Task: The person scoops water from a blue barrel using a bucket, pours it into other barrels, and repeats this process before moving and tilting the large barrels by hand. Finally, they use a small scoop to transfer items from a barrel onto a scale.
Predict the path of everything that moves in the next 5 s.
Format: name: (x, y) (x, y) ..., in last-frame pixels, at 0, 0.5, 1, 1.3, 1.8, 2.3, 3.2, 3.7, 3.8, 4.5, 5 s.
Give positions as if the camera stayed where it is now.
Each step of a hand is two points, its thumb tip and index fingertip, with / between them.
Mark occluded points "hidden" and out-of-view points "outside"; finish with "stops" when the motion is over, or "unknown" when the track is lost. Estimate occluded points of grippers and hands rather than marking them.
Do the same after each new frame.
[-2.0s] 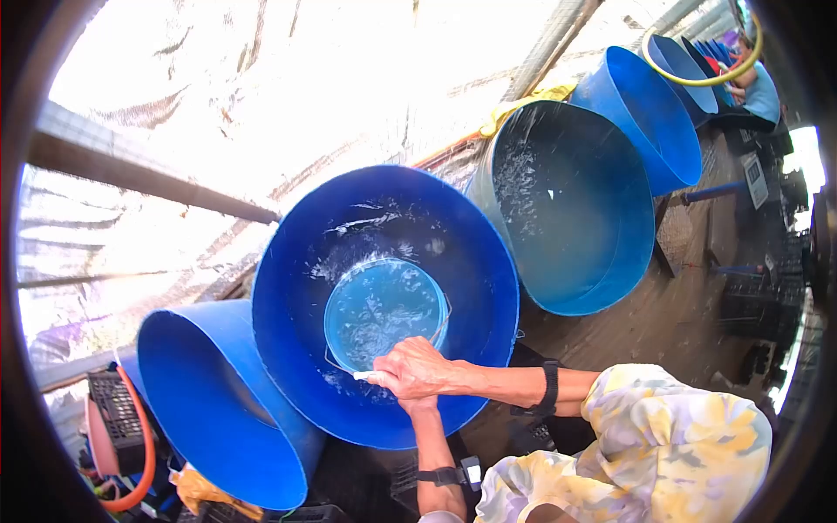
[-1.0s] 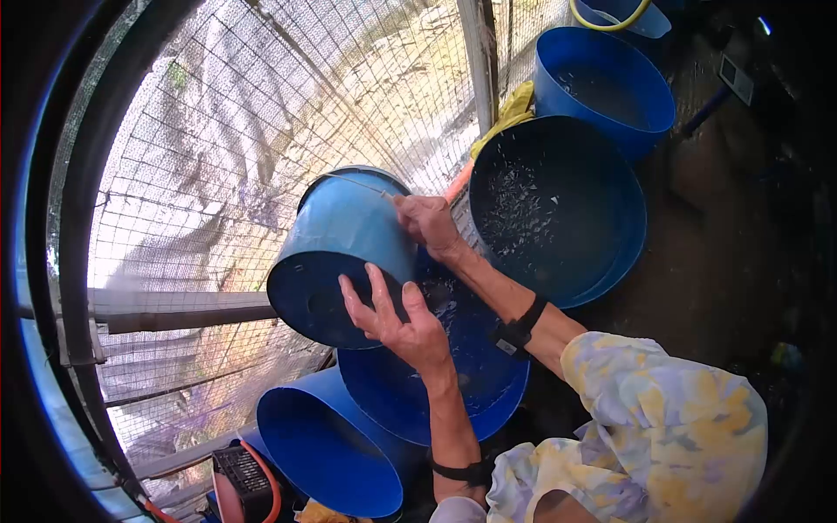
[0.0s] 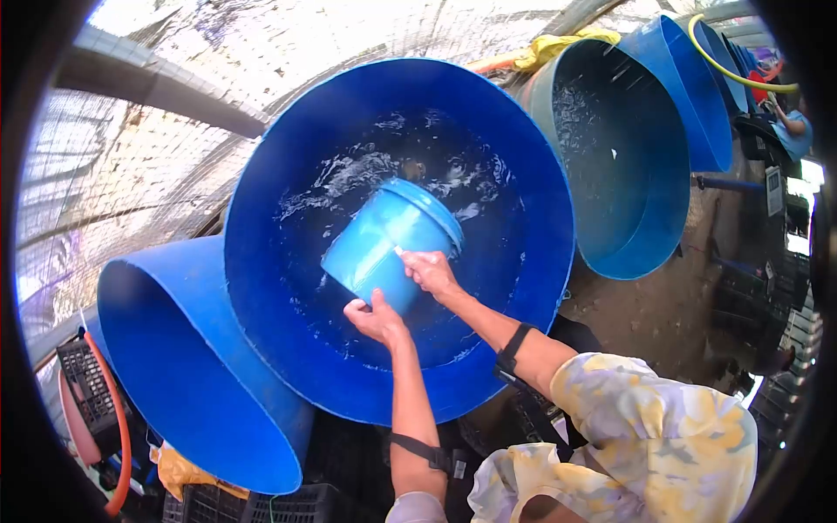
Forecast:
light blue plastic bucket: (392, 246) (391, 259) (381, 279) (381, 279) (381, 279) (381, 279) (381, 279) (381, 279) (381, 279) (381, 279) (377, 245)
small white bulb-shaped vegetable: hidden hidden hidden hidden (451, 255) (653, 307) (578, 427) hidden hidden hidden hidden
left hand: (374, 292)/(364, 304) (399, 327)/(398, 329) (405, 391)/(395, 386) (406, 388)/(396, 384) (415, 392)/(404, 390) (381, 416)/(374, 410) (500, 412)/(486, 407) (363, 338)/(351, 338) (349, 360)/(335, 358) (314, 308)/(318, 307) (357, 309)/(374, 297)
right hand: (403, 252)/(409, 277) (418, 261)/(423, 262) (454, 190)/(450, 181) (479, 212)/(477, 207) (465, 247)/(466, 252) (657, 320)/(650, 313) (580, 433)/(571, 430) (714, 360)/(711, 345) (738, 346)/(731, 326) (416, 320)/(400, 311) (397, 302)/(400, 294)

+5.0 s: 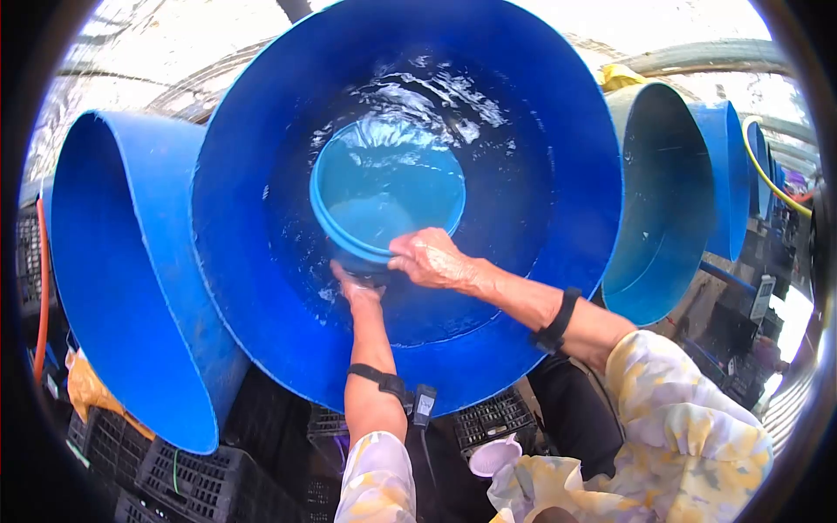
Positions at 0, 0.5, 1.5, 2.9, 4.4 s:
light blue plastic bucket: (388, 194) (439, 187) hidden (476, 189) (369, 224)
left hand: (333, 261)/(355, 253) (358, 302)/(388, 287) unknown
right hand: (395, 265)/(401, 257) (444, 276)/(453, 269) (760, 69)/(744, 55) (469, 291)/(483, 297) (441, 183)/(424, 201)

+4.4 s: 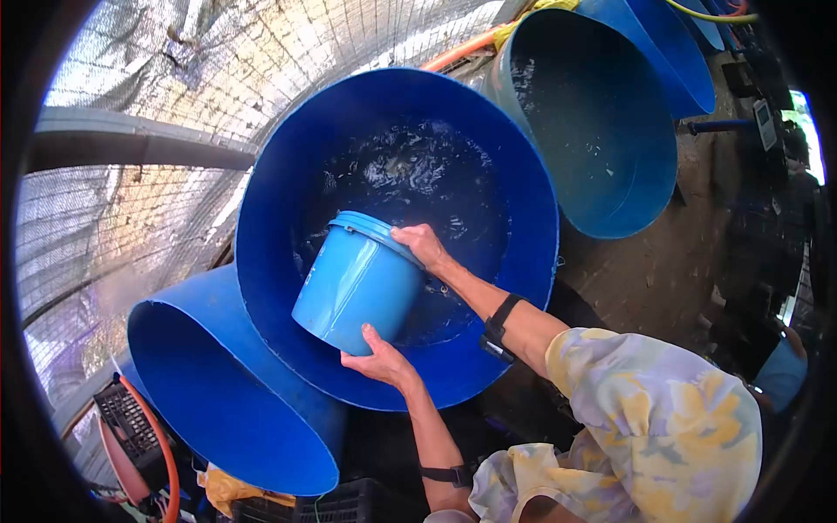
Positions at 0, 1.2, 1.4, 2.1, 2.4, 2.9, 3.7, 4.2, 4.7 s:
light blue plastic bucket: (360, 282) (401, 228) (405, 166) hidden (311, 172) (349, 263) (382, 244) (440, 73) hidden
left hand: (365, 328)/(350, 340) (418, 316)/(432, 284) (399, 319)/(422, 277) unknown
right hand: (394, 228)/(393, 244) (416, 297)/(424, 296) (444, 228)/(463, 227) outside (469, 55)/(448, 96) (396, 220)/(393, 229) (377, 303)/(390, 301) outside unknown

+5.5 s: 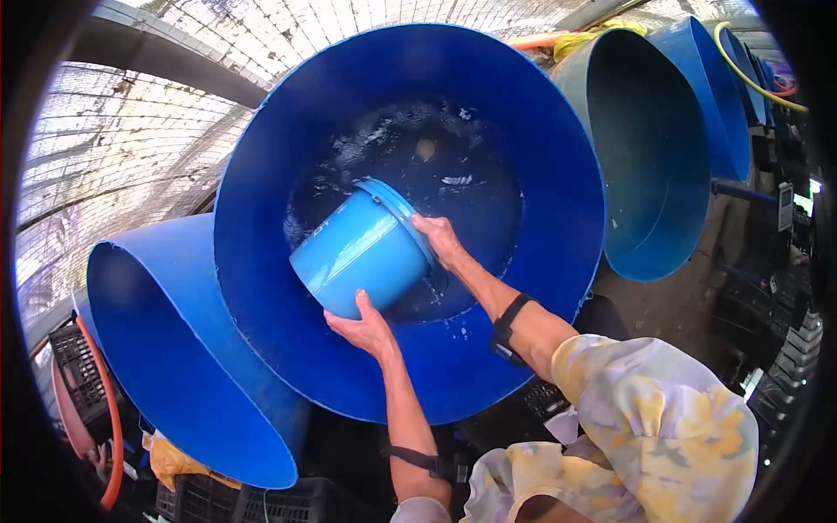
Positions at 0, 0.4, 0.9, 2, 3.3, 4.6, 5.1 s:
light blue plastic bucket: (362, 250) (392, 236) (478, 188) outside (465, 192) (799, 159) (692, 237)
left hand: (356, 294)/(329, 306) (363, 285)/(362, 292) (409, 329)/(447, 293) (344, 451)/(305, 414) (420, 316)/(456, 287) unknown
right hand: (414, 217)/(407, 227) (414, 221)/(418, 233) (488, 260)/(501, 263) outside/(662, 75) (457, 261)/(474, 260) (803, 166)/(793, 162) (700, 222)/(703, 214)

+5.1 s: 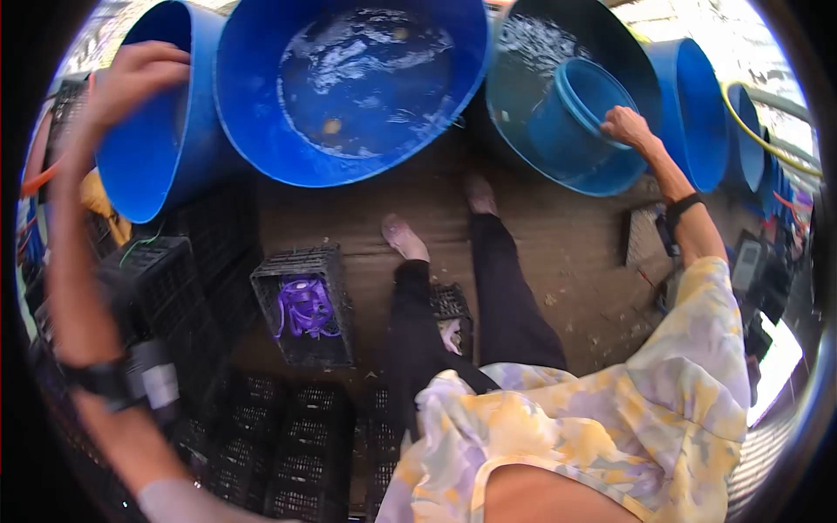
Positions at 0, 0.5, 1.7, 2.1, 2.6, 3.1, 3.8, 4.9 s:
light blue plastic bucket: (582, 120) (551, 93) stops
large blue barrel: (353, 81) (361, 76) (369, 153) (372, 179) (372, 174) (363, 160) (342, 95) outside
left hand: (180, 77)/(182, 70) (358, 180)/(360, 182) (391, 296)/(392, 296) (370, 322)/(364, 318) (358, 304)/(351, 293) (335, 290)/(331, 280) (248, 227)/(268, 233) (304, 184)/(314, 179)
right hand: (597, 118)/(605, 118) (392, 173)/(391, 170) (411, 288)/(414, 286) (407, 310)/(407, 307) (379, 314)/(381, 313) (367, 304)/(363, 301) (292, 173)/(299, 165) (335, 8)/outside

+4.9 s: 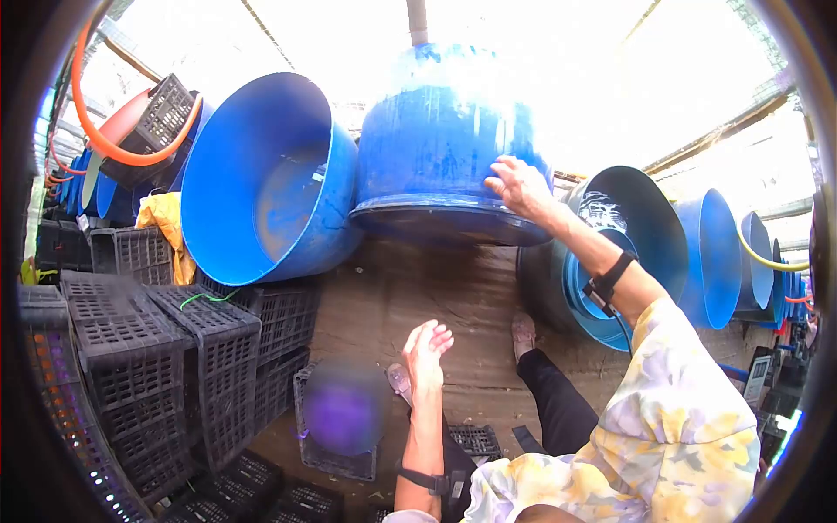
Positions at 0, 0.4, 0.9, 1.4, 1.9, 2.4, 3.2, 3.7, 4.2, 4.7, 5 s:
large blue barrel: (451, 150) (466, 146) (462, 208) (450, 247) (487, 257) (532, 203) (525, 196) (529, 189) (480, 248) (429, 300) (447, 238)
left hand: (428, 327)/(432, 324) (425, 271)/(431, 270) (427, 307)/(424, 308) (414, 375)/(413, 373) (383, 350)/(379, 343) (437, 193)/(433, 197) (432, 159)/(429, 164) (441, 165)/(436, 173) (409, 362)/(413, 360) (408, 415)/(412, 410) (420, 373)/(420, 370)
right hand: (490, 184)/(495, 174) (484, 223)/(486, 205) (473, 322)/(474, 310) (520, 303)/(531, 282) (505, 174)/(507, 152) (628, 217)/(626, 209) (623, 210)/(619, 205) (606, 211)/(602, 205) (511, 158)/(522, 120) (471, 218)/(472, 211) (470, 273)/(470, 258)

